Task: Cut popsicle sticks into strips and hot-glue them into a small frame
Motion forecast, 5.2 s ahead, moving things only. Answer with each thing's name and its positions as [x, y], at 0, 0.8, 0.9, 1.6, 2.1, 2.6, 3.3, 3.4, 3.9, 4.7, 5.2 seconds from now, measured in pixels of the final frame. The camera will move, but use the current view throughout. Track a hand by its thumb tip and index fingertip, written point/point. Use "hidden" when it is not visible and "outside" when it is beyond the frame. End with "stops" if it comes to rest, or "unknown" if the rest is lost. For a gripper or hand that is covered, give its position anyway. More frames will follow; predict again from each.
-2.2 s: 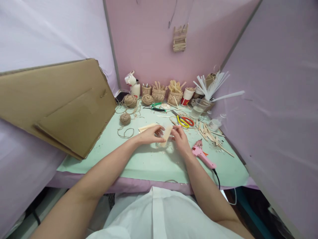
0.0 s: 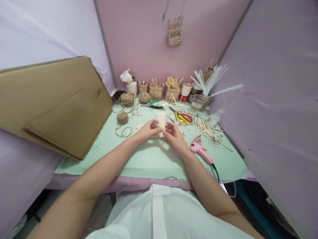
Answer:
clear plastic cup with popsicle sticks on its side: [162, 125] [162, 124] [162, 126] [160, 133] [159, 133] [160, 134] [160, 136] stops
wooden popsicle stick: hidden hidden hidden hidden hidden hidden hidden hidden [148, 126] [147, 117] [153, 114]
left hand: [164, 128]/[161, 123] [164, 129]/[161, 122] [163, 133]/[161, 121] [159, 140]/[162, 126] [159, 141]/[162, 127] [157, 142]/[161, 127] [145, 124]/[146, 123] [147, 126]/[147, 125] [146, 125]/[147, 127] [148, 119]/[146, 123] [148, 117]/[148, 119]
right hand: [164, 131]/[166, 123] [162, 132]/[165, 122] [162, 133]/[167, 121] [161, 131]/[162, 131] [162, 129]/[161, 131] [161, 136]/[169, 117] [157, 138]/[166, 129] [157, 139]/[165, 128] [156, 140]/[164, 126] [158, 139]/[165, 125] [165, 110]/[164, 108]

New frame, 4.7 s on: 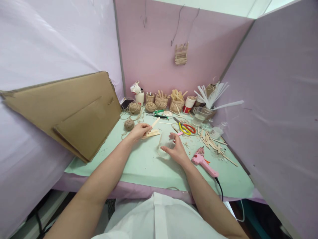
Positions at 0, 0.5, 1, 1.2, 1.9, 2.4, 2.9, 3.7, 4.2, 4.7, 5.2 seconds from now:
wooden popsicle stick: [153, 125] [158, 122] [155, 124] [155, 127] [149, 138] [151, 140] [151, 139] [150, 136] [152, 139] stops
pink hot glue gun: [202, 161] [202, 161] [202, 161] [202, 161] [202, 161] [202, 161] [200, 159] [185, 144] [173, 146] stops
left hand: [154, 127]/[152, 130] [154, 125]/[154, 127] [152, 127]/[153, 129] [152, 129]/[152, 131] [154, 130]/[156, 135] [153, 136]/[156, 136] [151, 135]/[154, 135] [152, 133]/[154, 132] [153, 136]/[155, 133] stops
right hand: [162, 147]/[169, 133] [170, 120]/[169, 118] [162, 119]/[163, 122] [162, 122]/[162, 124] [162, 126]/[161, 128] [170, 129]/[170, 128] [202, 167]/[207, 163] [187, 153]/[179, 151] [174, 156]/[170, 154] stops

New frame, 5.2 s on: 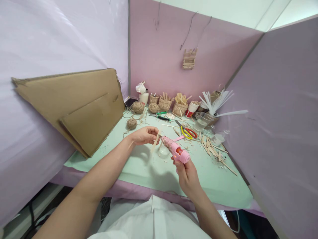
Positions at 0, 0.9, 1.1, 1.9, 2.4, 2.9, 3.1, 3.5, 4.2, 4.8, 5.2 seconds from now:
clear plastic cup with popsicle sticks on its side: [163, 151] [163, 151] [163, 151] [163, 151] [163, 151] [163, 151] [163, 151] [166, 148] [165, 142] stops
wooden popsicle stick: [156, 141] [156, 134] [156, 132] [155, 132] [160, 145] [163, 151] [169, 154] [171, 152] [167, 145] stops
pink hot glue gun: [176, 149] [171, 153] [171, 153] [198, 165] [200, 166] [203, 167] stops
left hand: [157, 139]/[159, 136] [157, 133]/[157, 131] [157, 132]/[156, 129] [156, 132]/[158, 130] [161, 146]/[163, 144] [160, 149]/[164, 145] [160, 139]/[165, 129] [164, 141]/[168, 140] [163, 141]/[168, 139] [162, 141]/[166, 141] [162, 141]/[166, 141]
right hand: [176, 159]/[172, 159] [172, 162]/[169, 162] [172, 162]/[168, 159] [199, 168]/[204, 172] [181, 144]/[181, 148] [173, 142]/[176, 149] [178, 146]/[179, 152] [179, 145]/[178, 149] [173, 139]/[172, 142] [170, 139]/[170, 141] [170, 139]/[170, 141]

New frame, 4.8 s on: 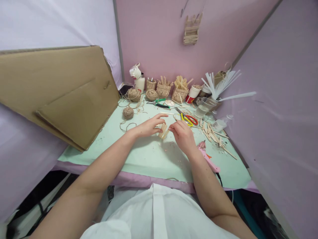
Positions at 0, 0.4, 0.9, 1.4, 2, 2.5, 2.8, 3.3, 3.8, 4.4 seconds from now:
right hand: [170, 127]/[169, 130] [169, 127]/[169, 130] [169, 128]/[168, 129] [169, 128]/[168, 128] [169, 128]/[167, 127] [170, 129]/[169, 123] [169, 131]/[170, 132] [170, 123]/[168, 121] [168, 122]/[167, 125] [169, 122]/[168, 126]

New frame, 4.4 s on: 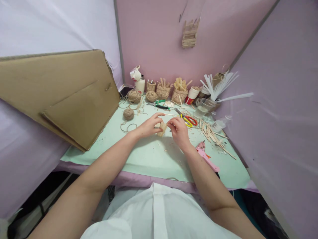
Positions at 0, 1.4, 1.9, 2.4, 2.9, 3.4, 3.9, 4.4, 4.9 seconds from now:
clear plastic cup with popsicle sticks on its side: [163, 129] [163, 127] [163, 127] [165, 129] [172, 127] [172, 129] [169, 132] [166, 135] [166, 135]
wooden popsicle stick: [164, 130] [164, 128] [165, 127] [167, 129] [172, 127] [172, 129] [166, 128] [162, 133] [162, 133]
wooden popsicle stick: hidden hidden hidden hidden hidden hidden hidden [154, 123] [153, 113]
left hand: [162, 130]/[162, 128] [163, 136]/[163, 114] [164, 135]/[164, 115] [165, 138]/[165, 116] [167, 131]/[168, 117] [168, 138]/[168, 117] [152, 120]/[153, 120] [153, 125]/[153, 127] [154, 117]/[152, 116]
right hand: [168, 123]/[167, 126] [168, 128]/[166, 123] [165, 128]/[166, 126] [173, 124]/[173, 115] [175, 122]/[170, 117] [174, 124]/[170, 118] [168, 130]/[175, 114] [165, 134]/[171, 116] [165, 134]/[171, 116]

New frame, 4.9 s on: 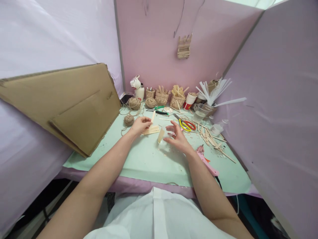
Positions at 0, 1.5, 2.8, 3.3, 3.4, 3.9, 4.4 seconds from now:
wooden popsicle stick: [153, 119] [158, 149] [157, 154] [145, 142] [144, 141] [149, 137] [151, 137]
pink hot glue gun: [205, 161] [205, 161] [205, 161] [201, 159] [201, 159] [200, 150] [177, 149]
left hand: [154, 123]/[151, 121] [156, 152]/[160, 151] [160, 153]/[161, 154] [146, 139]/[149, 139] [145, 138]/[149, 138] [148, 132]/[150, 131] [151, 132]/[153, 131]
right hand: [164, 138]/[169, 121] [170, 140]/[171, 147] [171, 144]/[167, 147] [204, 160]/[210, 157] [204, 162]/[210, 158] [201, 156]/[203, 158] [177, 157]/[171, 152]

